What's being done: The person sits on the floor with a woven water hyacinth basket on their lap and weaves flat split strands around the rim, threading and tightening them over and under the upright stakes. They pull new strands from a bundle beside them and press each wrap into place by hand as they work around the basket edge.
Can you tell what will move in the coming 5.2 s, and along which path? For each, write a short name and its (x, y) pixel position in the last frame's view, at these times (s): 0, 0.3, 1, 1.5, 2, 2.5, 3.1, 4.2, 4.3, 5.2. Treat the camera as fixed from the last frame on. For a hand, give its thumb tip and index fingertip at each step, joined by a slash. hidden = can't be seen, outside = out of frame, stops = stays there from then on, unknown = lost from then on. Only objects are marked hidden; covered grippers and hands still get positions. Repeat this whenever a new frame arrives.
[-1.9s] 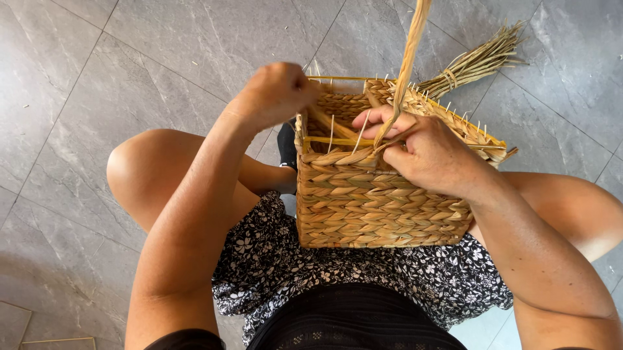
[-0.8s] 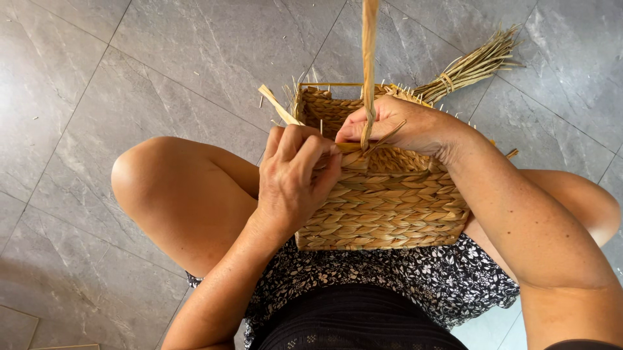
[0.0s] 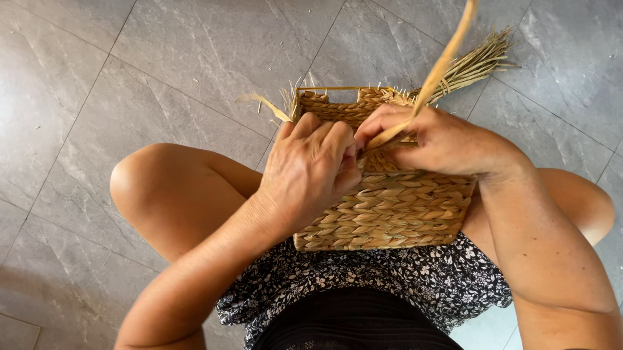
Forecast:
flat water hyacinth strand: (277, 113) (348, 153) (348, 161) (362, 231) (313, 260) (328, 245) (329, 224) (316, 187) (170, 225) (245, 169)
flat water hyacinth strand: (440, 68) (434, 63) (425, 58) (402, 55) (252, 97) (245, 137) (242, 158) (255, 166) (255, 166) (226, 166)
left hand: (348, 158)/(342, 152) (342, 160)/(318, 142) (360, 183)/(346, 164) (340, 300)/(328, 271) (326, 202)/(322, 175) (336, 177)/(344, 159) (320, 177)/(310, 160) (282, 211)/(298, 180) (280, 219)/(294, 188) (319, 177)/(323, 155)
right hand: (378, 158)/(357, 142) (366, 157)/(359, 143) (366, 157)/(364, 142) (363, 151)/(362, 140) (360, 155)/(352, 138) (349, 149)/(351, 142) (345, 138)/(351, 135) (344, 143)/(346, 141) (345, 142)/(347, 141) (345, 131)/(343, 132)

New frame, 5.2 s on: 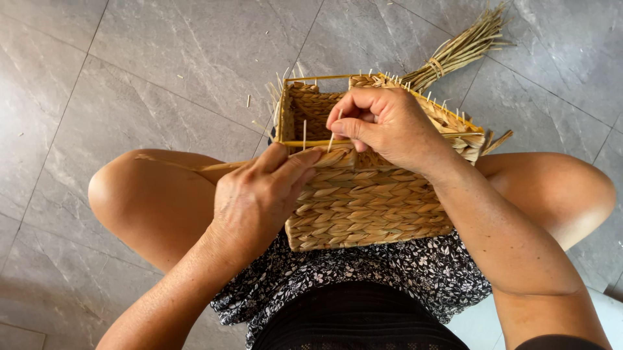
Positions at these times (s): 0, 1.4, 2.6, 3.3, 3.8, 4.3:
woven water hyacinth basket: (374, 173) (260, 148) (261, 138) (371, 149) stops
long pale water hyacinth strand: hidden (453, 185) (478, 191) (435, 126) (388, 89) (386, 143)
broad-tipped water hyacinth strand: hidden hidden (483, 168) (466, 112) (499, 177) hidden
left hand: (312, 174)/(315, 151) (233, 186)/(233, 183) (227, 188)/(237, 185) (434, 140)/(436, 141) outside (332, 167)/(341, 171)
right hand: (336, 124)/(334, 125) (456, 187)/(459, 190) (481, 187)/(476, 181) (464, 234)/(462, 213) (496, 218)/(505, 213) (516, 177)/(525, 150)

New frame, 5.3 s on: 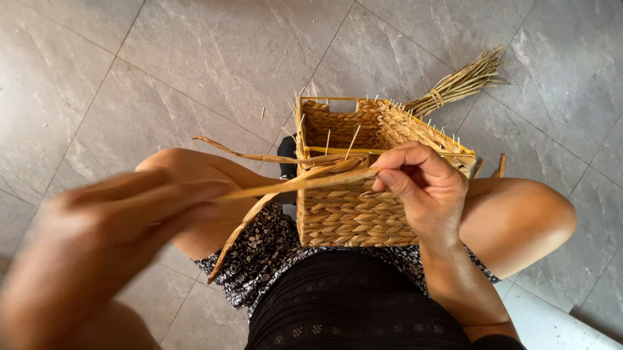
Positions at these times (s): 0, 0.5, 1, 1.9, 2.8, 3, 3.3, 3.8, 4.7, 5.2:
flat water hyacinth strand: (258, 157) (258, 157) (258, 157) (258, 157) (258, 157) (242, 152) (240, 143) (236, 131) (236, 140) (236, 146)
long pale water hyacinth strand: (282, 187) (207, 173) (183, 179) (248, 167) (240, 137) (242, 135) (231, 155) (206, 166) (195, 148) (285, 115)
left hand: (211, 201)/(213, 176) (342, 175)/(339, 149) (338, 161)/(336, 149) (338, 189)/(337, 163) (318, 164)/(300, 165) (327, 152)/(322, 150) (332, 174)/(332, 165) (299, 166)/(286, 159) (313, 156)/(295, 151) (314, 165)/(300, 151)
right hand: (383, 172)/(385, 163) (366, 161)/(361, 148) (364, 166)/(369, 160) (346, 140)/(353, 138) (334, 152)/(339, 144) (341, 150)/(343, 141) (336, 153)/(337, 146) (332, 150)/(338, 146) (322, 165)/(320, 150) (323, 152)/(327, 140)

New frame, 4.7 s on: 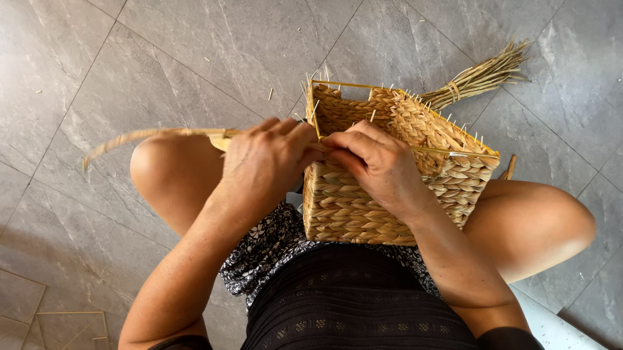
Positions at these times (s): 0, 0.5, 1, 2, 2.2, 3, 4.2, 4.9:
flat water hyacinth strand: (243, 126) (243, 133) (301, 188) stops
long pale water hyacinth strand: (200, 132) (297, 103) (293, 115) (294, 98) (282, 83) (275, 76) (291, 119) (353, 127)
left hand: (324, 149)/(305, 142) (324, 158)/(310, 143) (309, 141)/(314, 140) (323, 144)/(327, 142) (319, 145)/(324, 138) (312, 142)/(312, 140) (324, 141)/(318, 130) (311, 119)/(317, 121)
right hand: (332, 158)/(331, 143) (335, 145)/(339, 133) (344, 156)/(335, 142) (337, 141)/(334, 127) (331, 133)/(332, 128) (329, 153)/(330, 143) (338, 148)/(339, 136) (367, 128)/(371, 122)

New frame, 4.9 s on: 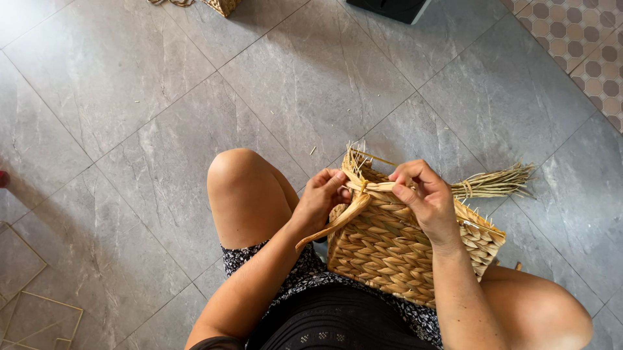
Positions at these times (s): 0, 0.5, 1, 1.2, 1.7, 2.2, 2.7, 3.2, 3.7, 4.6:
woven water hyacinth basket: (407, 233) (406, 232) (406, 232) (406, 232) (406, 230) (405, 230) (407, 235) (386, 232) (362, 207) (348, 217)
flat water hyacinth strand: (333, 226) (333, 226) (333, 226) (333, 226) (324, 241) (342, 226) (362, 210) (381, 195) (380, 229) (383, 226)
long pale water hyacinth strand: (380, 187) (369, 190) (295, 164) (268, 150) (322, 180) (300, 161) (358, 183) (381, 168) (369, 210) (375, 224)
left hand: (344, 174)/(348, 177) (309, 147)/(317, 158) (244, 137)/(248, 132) (200, 125)/(192, 108) (355, 221)/(335, 212) (351, 198)/(350, 185) (354, 189)/(352, 183) (305, 118)/(302, 119) (289, 154)/(276, 152) (337, 191)/(333, 170)
right hand: (394, 188)/(398, 184) (444, 196)/(428, 165) (459, 189)/(436, 171) (413, 182)/(411, 168) (365, 185)/(360, 165) (371, 180)/(364, 167) (352, 193)/(358, 176) (433, 207)/(437, 200) (468, 221)/(473, 208) (447, 222)/(449, 221)

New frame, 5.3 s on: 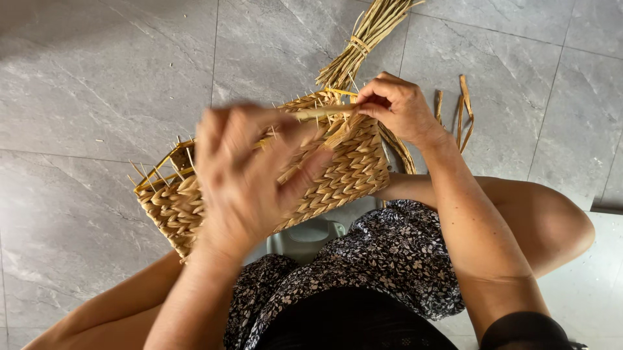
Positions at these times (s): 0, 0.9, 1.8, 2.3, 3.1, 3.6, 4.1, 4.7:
flat water hyacinth strand: hidden (282, 182) (262, 196) hidden hidden hidden hidden hidden
long pale water hyacinth strand: (311, 114) (290, 141) (271, 150) (242, 162) (266, 133) (282, 157) (250, 139) (247, 138)
left hand: (325, 161)/(305, 147) (365, 125)/(363, 117) (347, 140)/(335, 122) (330, 121)/(315, 120) (340, 127)/(327, 132) (350, 122)/(346, 109) (293, 121)/(289, 129) (339, 123)/(323, 111)
right hand: (357, 108)/(359, 103) (357, 106)/(355, 101) (354, 96)/(356, 96) (348, 116)/(342, 104) (344, 102)/(346, 95) (347, 101)/(344, 95) (342, 99)/(348, 96) (343, 97)/(348, 93)

